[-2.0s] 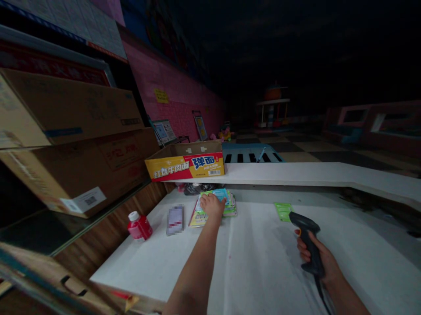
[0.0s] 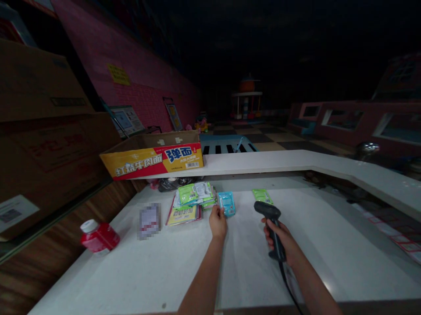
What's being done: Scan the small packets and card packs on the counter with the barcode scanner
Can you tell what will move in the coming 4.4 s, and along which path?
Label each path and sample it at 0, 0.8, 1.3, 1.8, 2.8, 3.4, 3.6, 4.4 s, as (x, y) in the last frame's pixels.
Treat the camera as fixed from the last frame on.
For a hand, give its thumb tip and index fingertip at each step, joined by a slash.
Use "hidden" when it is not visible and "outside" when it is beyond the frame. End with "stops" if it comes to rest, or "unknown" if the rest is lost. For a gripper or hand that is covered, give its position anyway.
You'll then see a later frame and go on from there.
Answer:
black barcode scanner: (272, 225) (282, 207) (284, 206) (295, 205) (276, 214) (278, 213) (278, 213) (262, 228)
blue packet: (226, 204) (249, 197) (247, 194) (255, 191) (258, 195) stops
green packet: (187, 193) (187, 193) (187, 193) (187, 193) (186, 193) (185, 192) (199, 187) (220, 205)
left hand: (223, 208)/(223, 212) (244, 198)/(244, 200) (263, 210)/(264, 200) (274, 206)/(272, 197) (190, 197)/(176, 200) (188, 199)/(182, 200) (200, 196)/(198, 199) (218, 211)/(218, 212)
right hand: (265, 219)/(264, 221) (282, 203)/(277, 205) (284, 201)/(278, 203) (297, 202)/(290, 201) (274, 210)/(268, 210) (276, 209)/(270, 209) (276, 209)/(270, 209) (255, 225)/(254, 228)

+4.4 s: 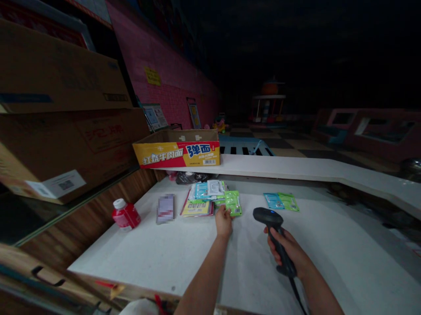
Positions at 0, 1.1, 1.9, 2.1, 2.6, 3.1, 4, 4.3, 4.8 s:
black barcode scanner: (276, 233) (297, 220) (300, 218) (300, 218) (300, 220) (301, 221) (301, 220) (297, 223) (275, 236)
green packet: (233, 203) (238, 204) (257, 197) (257, 195) (258, 199) stops
white packet: (216, 187) (216, 187) (216, 187) (216, 187) (216, 187) (213, 185) (232, 199) (234, 205) (238, 210)
left hand: (231, 209)/(230, 210) (236, 208)/(235, 210) (254, 202)/(254, 199) (266, 210)/(265, 203) (241, 197)/(240, 191) (217, 190)/(206, 188) (230, 203)/(228, 204) (231, 210)/(231, 211) (230, 210)/(232, 209)
right hand: (269, 228)/(267, 231) (298, 214)/(290, 215) (301, 212)/(293, 213) (301, 212)/(293, 213) (301, 215)/(293, 215) (301, 217)/(293, 217) (301, 216)/(293, 216) (296, 218)/(289, 218) (269, 242)/(270, 240)

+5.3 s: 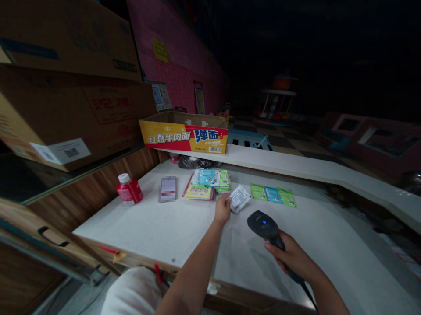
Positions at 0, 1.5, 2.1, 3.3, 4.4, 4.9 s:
black barcode scanner: (272, 236) (297, 214) (297, 213) (296, 217) (291, 216) (275, 227)
white packet: (239, 198) (249, 193) (260, 188) stops
blue packet: (207, 177) (207, 177) (207, 177) (207, 174) (239, 194) (238, 194)
left hand: (230, 198)/(233, 196) (244, 193)/(242, 196) (255, 190)/(253, 193) (209, 179)/(198, 173) (239, 198)/(234, 196) (238, 198)/(234, 196)
right hand: (263, 243)/(265, 241) (299, 211)/(293, 210) (301, 210)/(295, 209) (297, 214)/(292, 212) (289, 212)/(283, 212) (268, 225)/(265, 224)

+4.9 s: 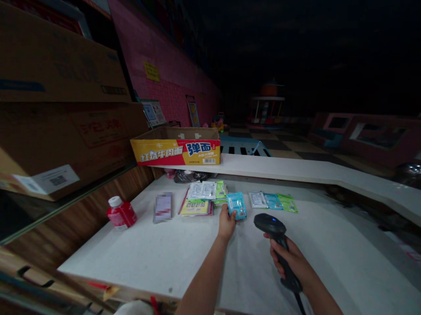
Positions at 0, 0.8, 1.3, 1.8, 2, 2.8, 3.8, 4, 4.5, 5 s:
black barcode scanner: (278, 240) (281, 237) (299, 226) (304, 225) (303, 224) (302, 224) (303, 229) stops
blue packet: (237, 206) (237, 206) (241, 205) (266, 198) (270, 196) stops
white packet: (209, 189) (209, 189) (209, 189) (209, 189) (209, 189) (209, 189) (208, 187) (209, 186) (209, 188) (235, 201)
left hand: (237, 209)/(233, 208) (238, 209)/(234, 208) (241, 210)/(236, 210) (264, 199)/(260, 202) (270, 197)/(267, 198) (270, 206)/(273, 201) (212, 192)/(200, 190) (213, 192)/(200, 189) (211, 192)/(199, 185) (232, 203)/(226, 202)
right hand: (269, 238)/(267, 237) (274, 235)/(272, 236) (297, 222)/(290, 222) (306, 219)/(297, 219) (305, 218)/(296, 219) (304, 217)/(295, 218) (302, 224)/(296, 222) stops

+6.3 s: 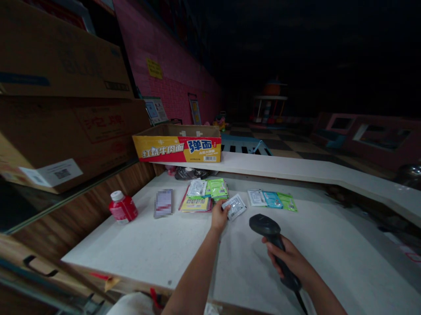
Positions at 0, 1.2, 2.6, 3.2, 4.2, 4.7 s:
black barcode scanner: (273, 240) (302, 224) (301, 223) (300, 224) (288, 230) (288, 230)
white packet: (234, 207) (270, 195) (287, 195) (287, 200) stops
white packet: (197, 188) (197, 188) (197, 188) (197, 188) (198, 187) (224, 196)
left hand: (230, 205)/(229, 204) (269, 196)/(261, 198) (283, 205)/(285, 201) (267, 201)/(269, 198) (197, 194)/(187, 187) (216, 197)/(213, 200)
right hand: (266, 242)/(264, 242) (305, 219)/(297, 219) (306, 217)/(297, 217) (303, 218)/(294, 218) (288, 225)/(276, 225) (287, 226)/(276, 226)

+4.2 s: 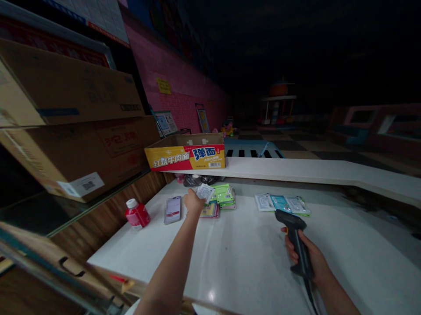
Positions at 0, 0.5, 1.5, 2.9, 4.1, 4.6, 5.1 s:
black barcode scanner: (296, 236) (296, 236) (275, 254) (323, 228) (316, 231) stops
white packet: (205, 192) (229, 201) (237, 218) (293, 197) (295, 201) stops
green packet: (223, 192) (223, 192) (223, 192) (223, 192) (223, 192) (222, 189) (237, 197)
left hand: (204, 200)/(194, 193) (221, 202)/(219, 205) (232, 217)/(230, 222) (291, 196)/(287, 197) (242, 192)/(242, 192) (227, 193)/(215, 191) (236, 202)/(233, 201)
right hand: (296, 231)/(284, 231) (294, 231)/(284, 232) (265, 256)/(268, 260) (327, 223)/(316, 222) (317, 225)/(307, 225) stops

